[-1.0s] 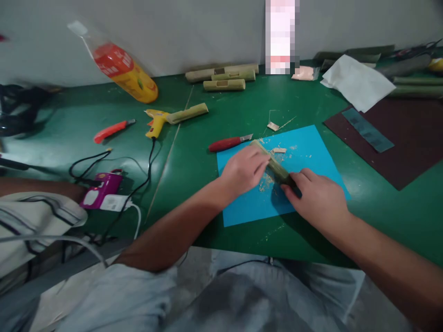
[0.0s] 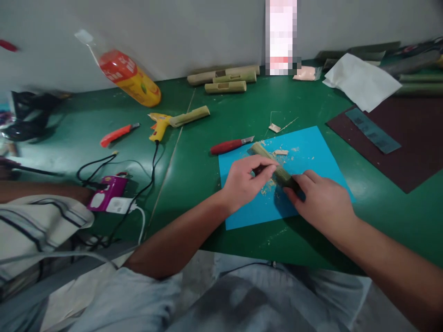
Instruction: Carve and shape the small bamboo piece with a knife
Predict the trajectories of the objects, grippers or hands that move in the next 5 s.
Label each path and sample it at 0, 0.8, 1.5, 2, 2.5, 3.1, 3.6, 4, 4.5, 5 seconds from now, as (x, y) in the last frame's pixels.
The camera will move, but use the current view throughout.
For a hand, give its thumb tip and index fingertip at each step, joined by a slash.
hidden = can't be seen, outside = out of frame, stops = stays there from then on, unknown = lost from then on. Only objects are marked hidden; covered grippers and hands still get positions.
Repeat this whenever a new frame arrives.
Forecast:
small dark knife blade: (263, 168) (264, 165) (258, 155) (258, 154) (258, 155) (259, 157) stops
left hand: (275, 166)/(279, 168) (272, 168)/(273, 162) (263, 155)/(264, 155) (263, 156)/(264, 153) (263, 157)/(264, 151) (263, 155)/(267, 156) (264, 160)/(268, 159) (266, 164)/(267, 159) (268, 162)/(266, 160) (263, 155)/(265, 159)

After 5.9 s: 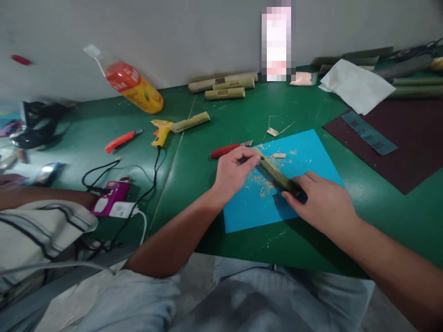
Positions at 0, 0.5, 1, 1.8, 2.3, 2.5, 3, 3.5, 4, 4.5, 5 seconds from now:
short green bamboo piece: (278, 175) (278, 175) (273, 171) (273, 171) (273, 171) (273, 171) (275, 172) (278, 174) (274, 174) (269, 172) (273, 175)
small dark knife blade: (252, 159) (249, 153) (267, 175) (280, 187) (281, 188) (282, 186) (253, 159) (250, 158) (247, 157) (247, 157) (251, 156)
left hand: (259, 156)/(259, 159) (256, 153)/(253, 150) (276, 179)/(274, 167) (284, 194)/(286, 185) (283, 193)/(285, 187) (284, 194)/(286, 186) (259, 157)/(254, 158) (256, 158)/(256, 156) (252, 156)/(256, 152) (252, 156)/(257, 155) (254, 156)/(257, 157)
right hand: (286, 191)/(295, 191) (285, 191)/(294, 190) (282, 189)/(286, 175) (289, 191)/(290, 200) (288, 189)/(284, 193) (286, 189)/(283, 191) (285, 187)/(291, 179) (286, 190)/(291, 188) stops

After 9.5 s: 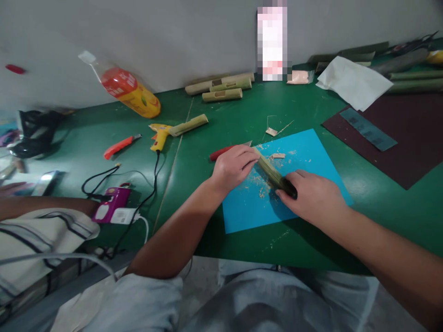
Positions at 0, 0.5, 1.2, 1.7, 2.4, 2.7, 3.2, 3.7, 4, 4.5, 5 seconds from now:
left hand: (257, 159)/(261, 157) (258, 158)/(258, 157) (258, 156)/(257, 158) (271, 176)/(270, 176) (267, 170)/(270, 170) (267, 174)/(274, 171) (272, 184)/(281, 182) (272, 182)/(280, 180) (275, 184)/(279, 183) (270, 171)/(273, 170) (280, 182)/(278, 183)

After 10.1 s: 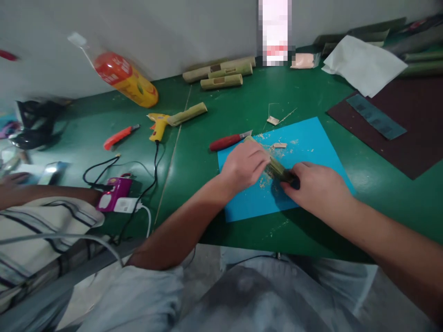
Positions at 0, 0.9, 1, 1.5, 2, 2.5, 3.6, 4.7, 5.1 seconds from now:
left hand: (278, 172)/(277, 174) (285, 175)/(276, 182) (284, 178)/(279, 182) (280, 177)/(277, 180) (268, 162)/(269, 162) (255, 145)/(256, 147) (251, 145)/(253, 148) (256, 154)/(261, 151) (249, 146)/(252, 138)

